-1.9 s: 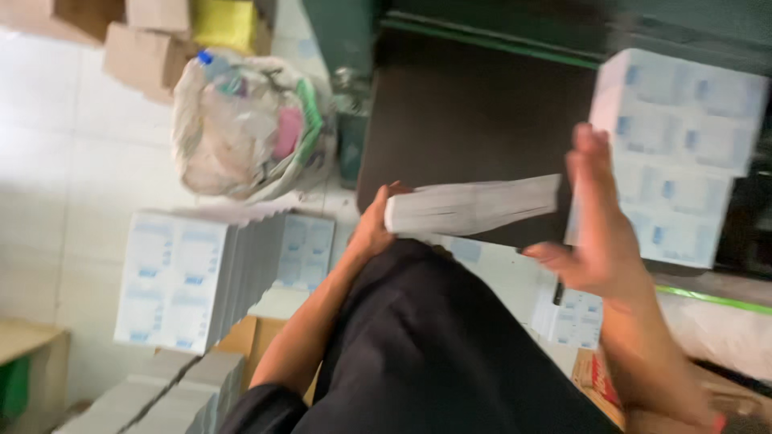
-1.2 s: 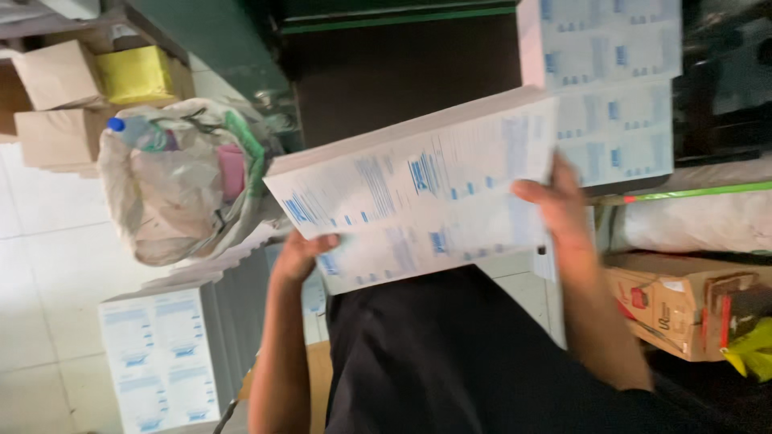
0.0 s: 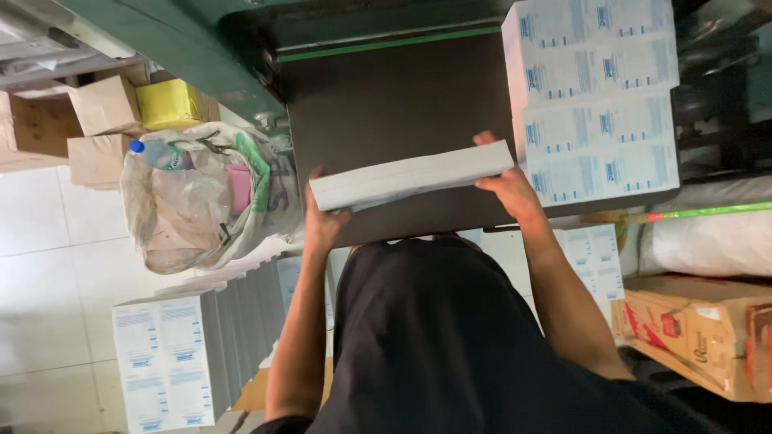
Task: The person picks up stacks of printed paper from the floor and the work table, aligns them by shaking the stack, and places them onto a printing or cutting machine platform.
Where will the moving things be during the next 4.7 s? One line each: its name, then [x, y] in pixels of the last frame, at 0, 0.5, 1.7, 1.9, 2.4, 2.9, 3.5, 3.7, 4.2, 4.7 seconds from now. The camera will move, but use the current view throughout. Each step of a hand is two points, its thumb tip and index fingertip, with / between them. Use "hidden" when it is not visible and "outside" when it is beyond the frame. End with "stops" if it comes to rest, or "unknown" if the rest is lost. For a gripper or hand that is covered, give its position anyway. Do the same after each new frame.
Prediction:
thick stack of blue-printed sheets: [413, 176] [414, 177] [603, 151] [595, 151] [607, 151] stops
left hand: [350, 216]/[316, 174] [348, 220]/[322, 188] [557, 162]/[544, 166] [556, 157]/[534, 167] [580, 150]/[551, 164] [557, 149]/[559, 153] [549, 143]/[512, 141] [597, 134]/[573, 102] [596, 142]/[563, 110] [604, 140]/[568, 106]
right hand: [473, 190]/[489, 141] [475, 188]/[487, 176] [690, 143]/[692, 138] [684, 142]/[685, 139] [703, 133]/[693, 134] [699, 140]/[669, 149] [574, 141]/[589, 103] [573, 142]/[589, 100] [635, 131]/[659, 91] [612, 120]/[597, 96]

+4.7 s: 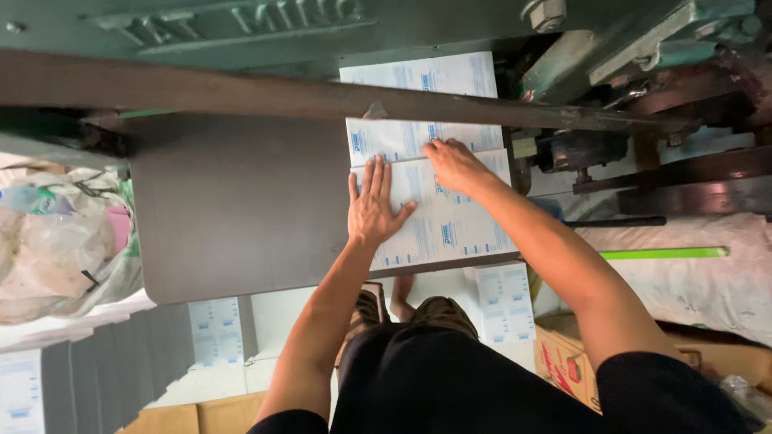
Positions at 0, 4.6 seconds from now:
left hand: [416, 207]/[389, 171] [366, 262]/[359, 245]
right hand: [439, 184]/[425, 159] [582, 255]/[582, 234]

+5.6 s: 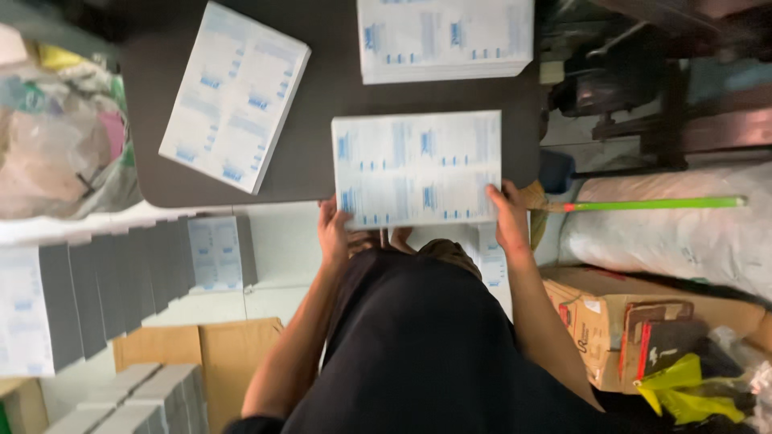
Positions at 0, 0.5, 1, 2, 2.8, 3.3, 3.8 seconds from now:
thick stack of blue-printed sheets: [417, 169] [415, 193] [447, 132] [439, 121] [444, 141] [336, 236] [176, 380]
left hand: [349, 219]/[340, 203] [362, 193]/[355, 190] [375, 204]/[336, 148] [363, 170]/[334, 113] [362, 181]/[331, 118] [301, 263]/[293, 240] [220, 394]/[225, 378]
right hand: [486, 190]/[492, 183] [482, 180]/[481, 186] [500, 183]/[521, 150] [494, 161]/[519, 131] [498, 175]/[515, 158] [446, 207]/[440, 178] [249, 298]/[250, 279]

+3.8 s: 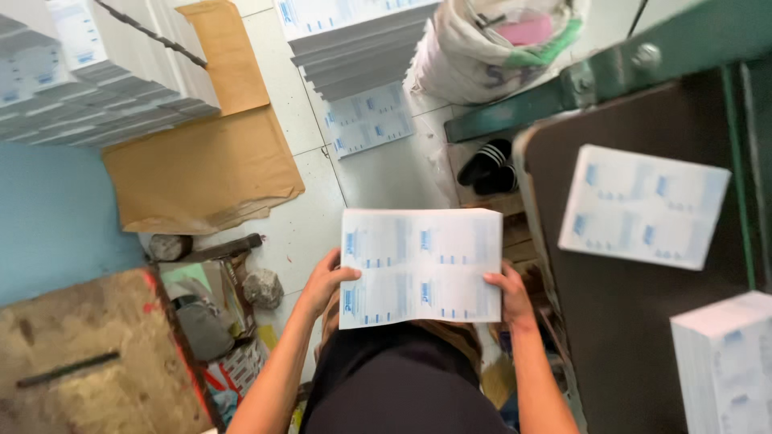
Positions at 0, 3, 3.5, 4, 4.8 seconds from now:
thick stack of blue-printed sheets: [421, 266] outside stops
thin stack of blue-printed sheets: [644, 206] [644, 206] [638, 211] [612, 215] [579, 255]
left hand: [366, 278]/[362, 259] [498, 224]/[480, 211] [616, 198]/[625, 172] [664, 209]/[676, 179] [544, 231]/[507, 211]

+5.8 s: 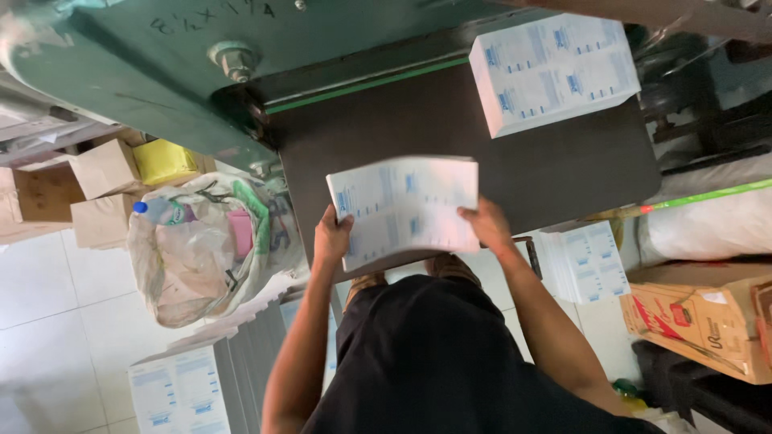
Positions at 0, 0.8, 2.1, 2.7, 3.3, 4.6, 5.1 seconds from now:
thin stack of blue-printed sheets: [404, 209] [409, 182] [402, 173] [402, 163] [411, 169] [570, 158] [575, 161]
left hand: [353, 224]/[344, 217] [349, 234]/[333, 212] [341, 228]/[306, 198] [331, 221]/[326, 201] [356, 216]/[345, 206] [518, 179]/[507, 179] [521, 179]/[508, 181]
right hand: [454, 219]/[463, 207] [463, 200]/[470, 176] [461, 182]/[473, 144] [465, 167]/[471, 168] [458, 181]/[467, 157] [634, 149]/[653, 139] [586, 190]/[596, 198]

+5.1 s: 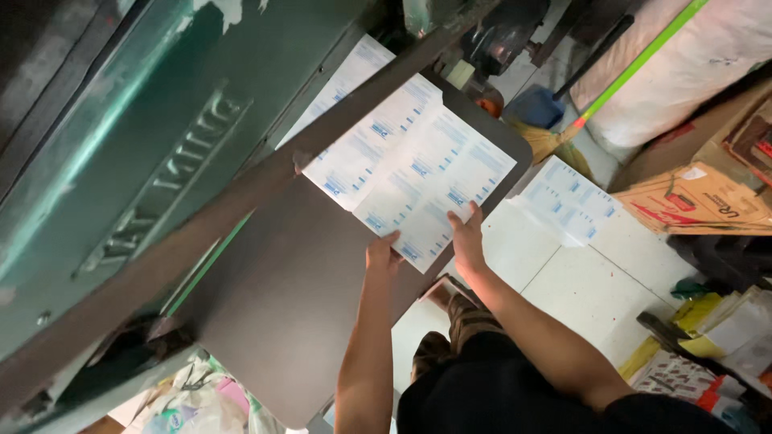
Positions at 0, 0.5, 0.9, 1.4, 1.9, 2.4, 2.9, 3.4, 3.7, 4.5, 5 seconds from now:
stack of blue-printed sheets: [572, 200] [572, 200] [572, 200] [572, 200] [570, 200] [574, 198] [599, 212] [526, 415] [446, 413] [318, 340] [288, 327]
left hand: [402, 234]/[397, 237] [363, 378]/[353, 386] [485, 414]/[483, 406] [564, 349]/[549, 349] [580, 329]/[576, 337] [579, 323]/[576, 330] [555, 342]/[550, 345] outside outside [279, 410]/[281, 400] [259, 429]/[240, 410]
right hand: [453, 219]/[476, 210] [511, 232]/[513, 219] [621, 296]/[632, 301] [631, 262]/[639, 269] [597, 216]/[608, 230] [600, 213]/[603, 216] [616, 227]/[620, 212] outside/[560, 387] outside/[471, 418] [322, 340]/[343, 312] [307, 347]/[319, 299]

